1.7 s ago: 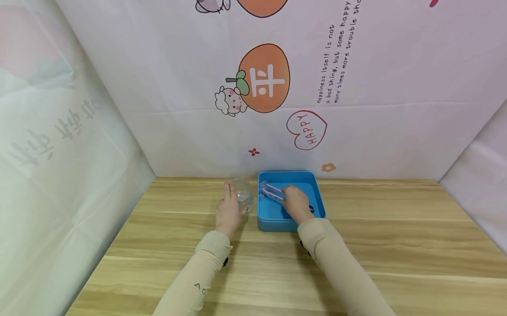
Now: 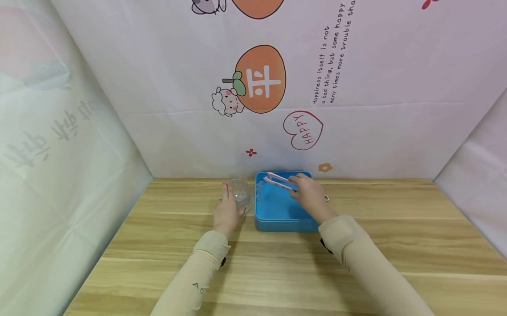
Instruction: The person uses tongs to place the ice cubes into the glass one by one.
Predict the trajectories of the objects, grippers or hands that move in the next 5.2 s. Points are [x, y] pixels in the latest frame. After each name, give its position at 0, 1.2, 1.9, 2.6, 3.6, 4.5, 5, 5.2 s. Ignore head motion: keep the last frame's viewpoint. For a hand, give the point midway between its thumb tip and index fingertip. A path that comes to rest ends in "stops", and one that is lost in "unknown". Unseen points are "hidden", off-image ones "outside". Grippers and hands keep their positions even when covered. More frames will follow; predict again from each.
pink-tipped tongs: [286, 184] [260, 192] [266, 188] [277, 189] [276, 202] [276, 202] [280, 201] [282, 198]
clear ice cube: [267, 176] [241, 190] [241, 197] hidden hidden hidden hidden hidden
right hand: [293, 187] [267, 196] [272, 191] [284, 191] [283, 203] [281, 203] [286, 202] [289, 199]

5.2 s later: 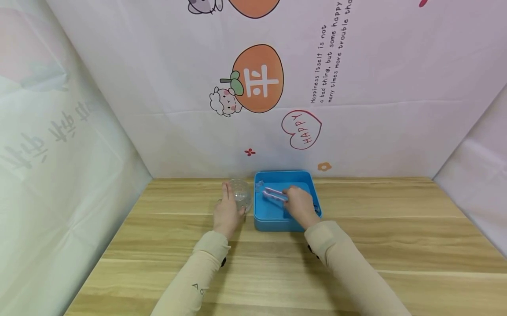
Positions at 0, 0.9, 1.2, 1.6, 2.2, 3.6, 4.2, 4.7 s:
pink-tipped tongs: [281, 197] [272, 185] [264, 189] [260, 192] [260, 192] [273, 184] [279, 187] [278, 192]
clear ice cube: [265, 191] [253, 179] [244, 183] [241, 189] [240, 190] [241, 197] hidden hidden
right hand: [288, 199] [279, 188] [271, 191] [268, 195] [267, 196] [279, 185] [285, 189] [284, 194]

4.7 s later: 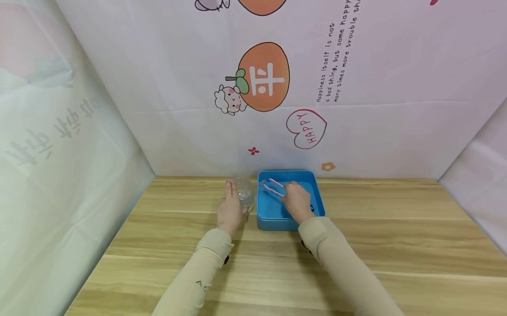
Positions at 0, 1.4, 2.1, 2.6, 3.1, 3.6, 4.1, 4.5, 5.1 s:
pink-tipped tongs: [281, 191] [280, 193] [280, 195] [279, 193] [281, 196] [281, 199] [284, 198] [285, 187] [273, 184]
clear ice cube: [262, 191] [262, 191] [262, 191] [262, 192] [262, 195] [262, 198] [265, 194] [265, 182] [253, 180]

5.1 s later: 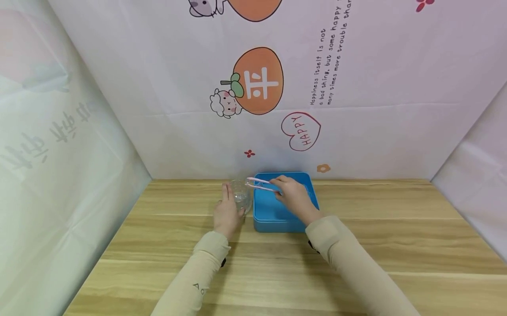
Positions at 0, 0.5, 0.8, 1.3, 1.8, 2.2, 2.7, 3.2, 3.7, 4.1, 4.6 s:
pink-tipped tongs: [269, 185] [262, 190] [261, 191] [262, 191] [267, 186] [272, 183] [278, 188] [278, 190] stops
clear ice cube: [249, 182] [242, 189] [242, 190] [241, 198] hidden hidden hidden hidden hidden hidden hidden
right hand: [277, 189] [269, 194] [268, 194] [269, 194] [274, 189] [278, 185] [283, 191] [283, 194] stops

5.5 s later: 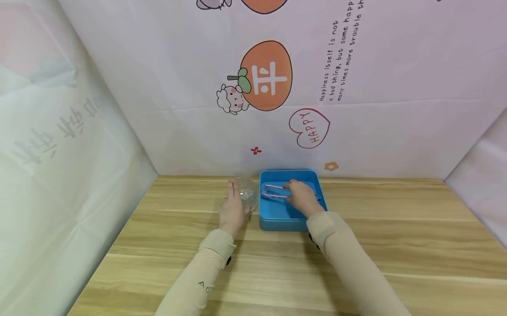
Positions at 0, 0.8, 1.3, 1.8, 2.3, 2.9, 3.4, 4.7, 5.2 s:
pink-tipped tongs: [284, 192] [287, 190] [286, 192] [285, 191] [284, 191] [281, 193] [283, 194] [279, 179] [270, 186]
clear ice cube: [265, 189] [266, 188] [266, 188] [266, 188] [266, 188] [265, 188] [265, 188] [257, 174] [249, 184]
right hand: [290, 194] [293, 192] [292, 193] [290, 192] [290, 193] [287, 193] [289, 194] [286, 181] [277, 190]

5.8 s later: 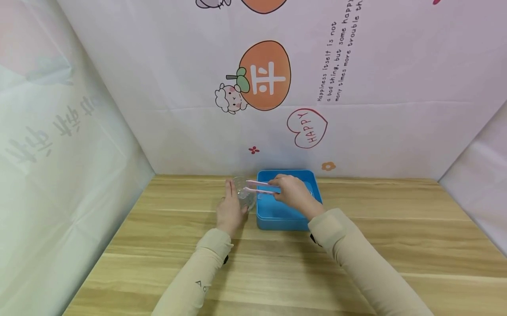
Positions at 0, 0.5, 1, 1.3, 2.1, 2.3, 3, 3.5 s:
pink-tipped tongs: [268, 188] [275, 183] [283, 188] [282, 196] [280, 199] [280, 200] [285, 197] [290, 185]
clear ice cube: [260, 197] [260, 197] [260, 197] [260, 197] [261, 197] [261, 197] [266, 193] [272, 179]
right hand: [275, 191] [282, 186] [290, 192] [289, 197] [286, 200] [285, 200] [291, 199] [298, 187]

